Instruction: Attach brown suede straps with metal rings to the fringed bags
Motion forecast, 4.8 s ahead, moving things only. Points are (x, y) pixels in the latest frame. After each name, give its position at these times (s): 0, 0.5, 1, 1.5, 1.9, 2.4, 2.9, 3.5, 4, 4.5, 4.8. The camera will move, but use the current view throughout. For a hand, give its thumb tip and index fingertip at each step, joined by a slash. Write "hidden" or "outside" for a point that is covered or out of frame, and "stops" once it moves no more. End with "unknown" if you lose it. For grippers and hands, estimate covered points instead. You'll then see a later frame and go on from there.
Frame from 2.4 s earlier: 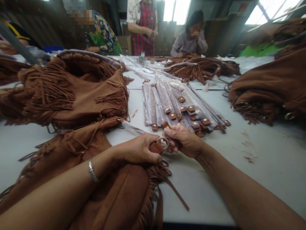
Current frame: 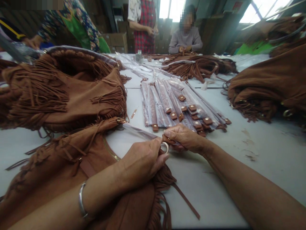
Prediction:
brown suede fringed bag: (86, 176) (84, 175) (86, 177) (84, 182) (86, 177) (84, 179) (85, 179) (90, 167) (77, 145) (84, 149) (87, 150)
plastic-wrapped brown strap: (147, 135) (146, 134) (148, 136) (147, 136) (148, 135) (147, 137) (143, 135) (150, 132) (148, 128) (155, 133) (155, 135)
left hand: (165, 155)/(164, 145) (165, 154)/(163, 145) (166, 158)/(164, 148) (166, 157)/(163, 149) (166, 157)/(162, 150) (163, 158)/(160, 151) (160, 153)/(158, 146) (171, 146)/(169, 155) (165, 135)/(161, 148) unknown
right hand: (164, 131)/(173, 143) (164, 131)/(172, 144) (165, 136)/(174, 147) (168, 149)/(175, 157) (168, 147)/(173, 155) (168, 155)/(178, 163) (164, 149)/(172, 161) (178, 152)/(181, 155) (168, 145)/(171, 148) (178, 141)/(181, 147) (174, 140)/(177, 149)

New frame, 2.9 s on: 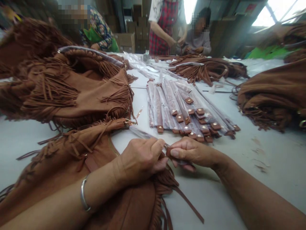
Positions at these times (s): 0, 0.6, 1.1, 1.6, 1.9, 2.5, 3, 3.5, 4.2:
brown suede fringed bag: (91, 176) (96, 164) (85, 142) (91, 146) (93, 147) (92, 180) (93, 175) (90, 167) (95, 147)
plastic-wrapped brown strap: (149, 136) (157, 134) (155, 130) (162, 135) (161, 137) (165, 140) (162, 134) (157, 134) (163, 138)
left hand: (165, 156)/(163, 149) (178, 150)/(175, 159) (173, 139)/(167, 151) unknown
right hand: (170, 152)/(177, 166) (186, 157)/(187, 159) (176, 148)/(177, 152) (186, 145)/(187, 151) (182, 144)/(183, 153) (184, 163)/(192, 169) (178, 152)/(186, 160) (175, 147)/(185, 162) (180, 157)/(186, 167)

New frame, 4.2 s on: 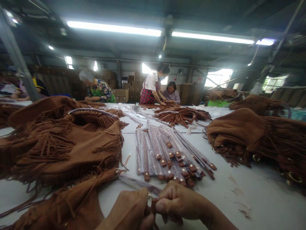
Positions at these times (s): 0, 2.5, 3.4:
brown suede fringed bag: (76, 208) (60, 228) (58, 229)
plastic-wrapped brown strap: (143, 186) (148, 171) (148, 170)
right hand: (156, 204)/(165, 218) (154, 205)/(162, 208) (155, 205)/(159, 207)

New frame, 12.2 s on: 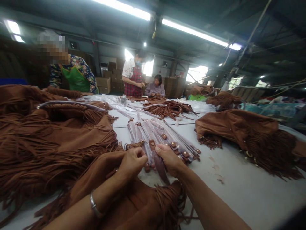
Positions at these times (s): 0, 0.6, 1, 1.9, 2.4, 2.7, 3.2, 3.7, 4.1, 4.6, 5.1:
brown suede fringed bag: (122, 201) (125, 168) (127, 179) (135, 225) (128, 207) (130, 207) (129, 214) (129, 217) (129, 214) stops
plastic-wrapped brown strap: (161, 167) (163, 170) (163, 172) (176, 169) (169, 170) (168, 176) (168, 177) (169, 179) (168, 177) (170, 178) (174, 180)
left hand: (144, 158)/(145, 161) (147, 142)/(138, 145) unknown
right hand: (155, 147)/(154, 152) (155, 152)/(154, 160) (154, 156)/(154, 163) (165, 150)/(164, 157) (159, 153)/(159, 161) (154, 155)/(155, 164) (152, 160)/(155, 168) (153, 160)/(156, 169) (153, 160)/(156, 167) (154, 160)/(156, 168) (155, 164)/(158, 169)

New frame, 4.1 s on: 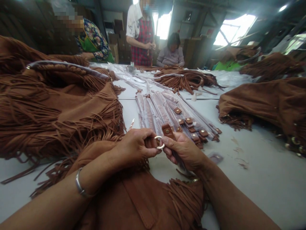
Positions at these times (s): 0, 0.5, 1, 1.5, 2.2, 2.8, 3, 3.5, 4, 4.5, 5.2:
brown suede fringed bag: (129, 190) (130, 191) (129, 190) (131, 180) (115, 150) (128, 186) (128, 182) (127, 186) (126, 191) stops
plastic-wrapped brown strap: (180, 160) (183, 160) (188, 164) (191, 165) (186, 154) (193, 159) (193, 158) (191, 161) (191, 164) (193, 165) (194, 166)
left hand: (157, 150)/(155, 146) (159, 153)/(156, 147) (164, 158)/(158, 148) (164, 159)/(159, 148) (163, 147)/(154, 145) (163, 153)/(162, 140) (163, 151)/(160, 140) (166, 159)/(161, 152) (166, 166)/(160, 157) (167, 170)/(162, 164) (167, 170)/(163, 158)
right hand: (161, 137)/(165, 146) (163, 138)/(165, 147) (164, 142)/(167, 148) (167, 143)/(167, 147) (164, 139)/(163, 145) (173, 133)/(168, 139) (174, 135)/(172, 143) (169, 138)/(171, 151) (168, 143)/(171, 154) (168, 146)/(173, 159) (170, 148)/(174, 160)

